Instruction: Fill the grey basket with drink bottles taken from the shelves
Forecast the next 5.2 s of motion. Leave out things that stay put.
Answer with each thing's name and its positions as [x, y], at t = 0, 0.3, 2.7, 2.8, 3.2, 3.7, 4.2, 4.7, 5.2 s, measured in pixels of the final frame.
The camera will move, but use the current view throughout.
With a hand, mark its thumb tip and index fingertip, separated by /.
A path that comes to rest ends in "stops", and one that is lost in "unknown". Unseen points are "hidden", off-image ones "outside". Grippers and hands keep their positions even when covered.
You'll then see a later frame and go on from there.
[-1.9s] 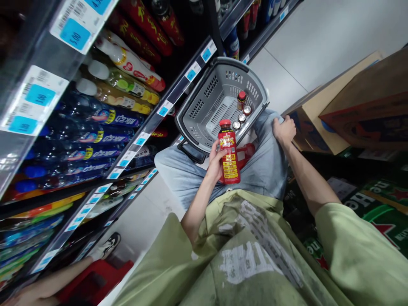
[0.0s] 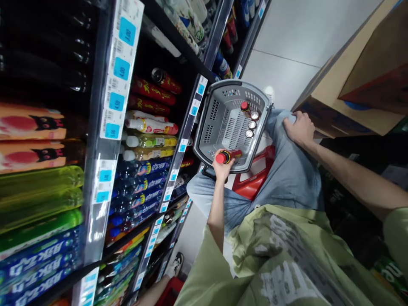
red-capped bottle with red and yellow label: [228, 156] [227, 149] [235, 109] stops
white bottle with red label and white cap: [153, 127] [153, 127] [153, 127] [153, 127] [151, 131] [160, 132] [171, 137] [200, 154] [240, 160]
left hand: [235, 159]/[224, 151] [232, 150]/[226, 142] [237, 180]/[237, 174] [221, 173]/[219, 164] [166, 146]/[149, 132] [154, 134]/[148, 127] [176, 140]/[171, 130] [200, 156]/[195, 155] [245, 164]/[238, 160]
right hand: [285, 119]/[291, 117] [284, 119]/[289, 117] [272, 127]/[275, 127] [271, 127]/[274, 126] [269, 126]/[272, 126] [274, 121]/[275, 122] stops

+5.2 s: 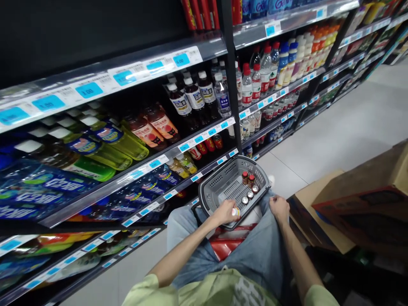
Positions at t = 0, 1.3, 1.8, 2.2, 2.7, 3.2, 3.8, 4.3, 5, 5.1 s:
white bottle with red label and white cap: [234, 214] [246, 217] [269, 263] [269, 270] [271, 268] [270, 268] [263, 258] [256, 246] stops
left hand: [237, 218]/[234, 210] [255, 208]/[252, 211] [287, 258]/[280, 259] [279, 244]/[279, 248] [279, 237]/[280, 245] [278, 235]/[277, 243] [268, 222]/[275, 225] [265, 217]/[267, 219] [261, 217]/[263, 219] [261, 217]/[262, 219]

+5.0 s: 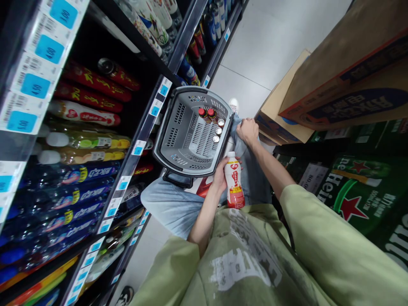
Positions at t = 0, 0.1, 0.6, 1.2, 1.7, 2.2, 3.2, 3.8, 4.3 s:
white bottle with red label and white cap: [234, 181] [234, 181] [236, 183] [236, 182] [236, 183] [231, 183] [229, 189] [205, 185] [191, 154]
left hand: [230, 158]/[233, 157] [230, 158]/[232, 157] [238, 160]/[232, 159] [236, 158]/[236, 152] [243, 162]/[239, 155] [237, 159]/[232, 156] [246, 167]/[239, 168] [209, 158]/[199, 164] [187, 141]/[180, 148]

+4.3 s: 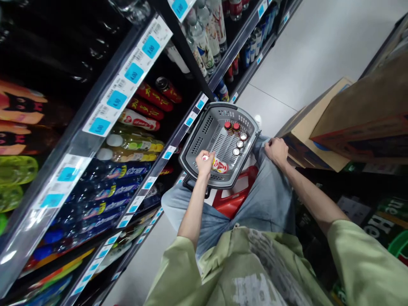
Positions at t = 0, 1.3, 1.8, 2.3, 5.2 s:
white bottle with red label and white cap: [217, 165] [217, 154] [217, 147] [222, 128] [217, 128]
left hand: [215, 152]/[209, 158] [218, 155]/[215, 154] [219, 143]/[215, 144] [219, 124]/[219, 125] unknown

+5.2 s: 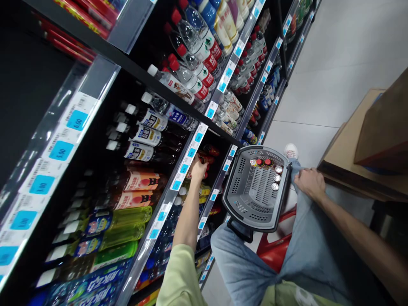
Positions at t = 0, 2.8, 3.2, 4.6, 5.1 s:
red-capped bottle with red and yellow label: hidden [230, 277] [250, 244] [269, 236] [267, 238]

